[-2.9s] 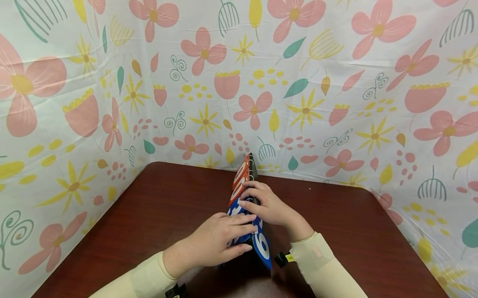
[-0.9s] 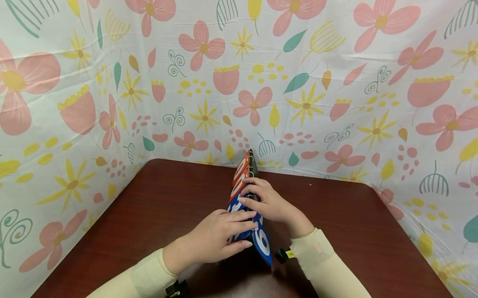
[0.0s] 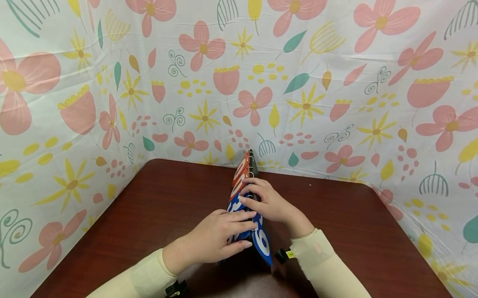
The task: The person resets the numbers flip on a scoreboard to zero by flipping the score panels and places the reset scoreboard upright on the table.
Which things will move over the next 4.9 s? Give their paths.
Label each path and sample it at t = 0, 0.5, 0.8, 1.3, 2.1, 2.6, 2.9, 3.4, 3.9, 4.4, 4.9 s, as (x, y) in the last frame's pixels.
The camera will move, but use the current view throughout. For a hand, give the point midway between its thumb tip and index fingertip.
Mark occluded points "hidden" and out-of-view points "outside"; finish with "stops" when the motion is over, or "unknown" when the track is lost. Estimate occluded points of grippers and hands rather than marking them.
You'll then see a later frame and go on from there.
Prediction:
blue score card with 3 and 2: hidden (258, 212) (258, 212) (258, 212) (266, 212) (267, 211) (268, 205) (276, 201) (277, 187) (266, 178) (251, 174)
blue score card with 2 and 1: hidden hidden hidden hidden hidden hidden hidden (267, 218) (276, 210) (261, 212) (261, 212)
right hand: (249, 199) (254, 186) (258, 187) (261, 191) (272, 206) (274, 203) (274, 196) (286, 188) (292, 170) (281, 166) (256, 178)

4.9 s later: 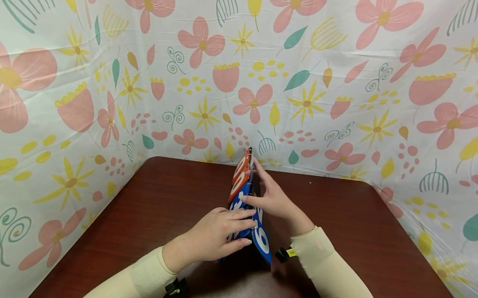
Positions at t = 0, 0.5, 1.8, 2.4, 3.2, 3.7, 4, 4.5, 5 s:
blue score card with 3 and 2: (251, 172) (227, 178) (238, 201) (238, 201) (238, 201) (238, 201) hidden hidden hidden
blue score card with 2 and 1: (259, 214) hidden (260, 212) (268, 207) (271, 181) (249, 175) (228, 199) (239, 202) (239, 202)
right hand: (256, 177) (248, 188) (265, 200) (277, 200) (291, 174) (258, 185) (251, 194) (261, 188) (265, 197)

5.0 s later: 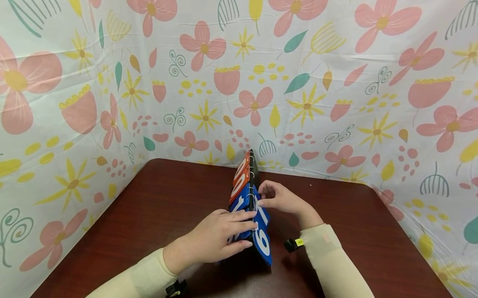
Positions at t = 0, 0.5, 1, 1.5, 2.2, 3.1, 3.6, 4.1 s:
blue score card with 1 and 0: (261, 213) (267, 211) (268, 211) (268, 211) (270, 209) (276, 203) (276, 187) (271, 181)
right hand: (266, 199) (273, 202) (273, 203) (273, 202) (275, 203) (281, 192) (293, 170) (283, 174)

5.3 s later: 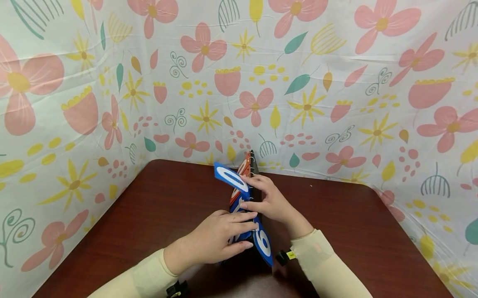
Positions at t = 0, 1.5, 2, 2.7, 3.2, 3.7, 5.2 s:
blue score card with 1 and 0: (232, 179) (234, 203) stops
left hand: (263, 236) (264, 236) (264, 236) (263, 235) (262, 228) (253, 182) unknown
right hand: (249, 191) (250, 198) (250, 198) (265, 192) (270, 219) (266, 238) (264, 235)

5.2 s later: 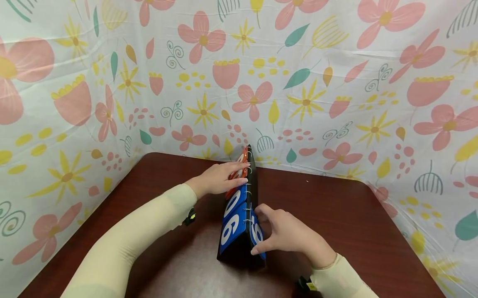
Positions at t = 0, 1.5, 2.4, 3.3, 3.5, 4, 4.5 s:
blue score card with 6 and 5: (257, 235) (273, 200) (220, 205) (219, 230) (226, 232) (230, 235) (230, 237)
right hand: (261, 231) (292, 192) (243, 213) (238, 232) (238, 235) (241, 238) (240, 240)

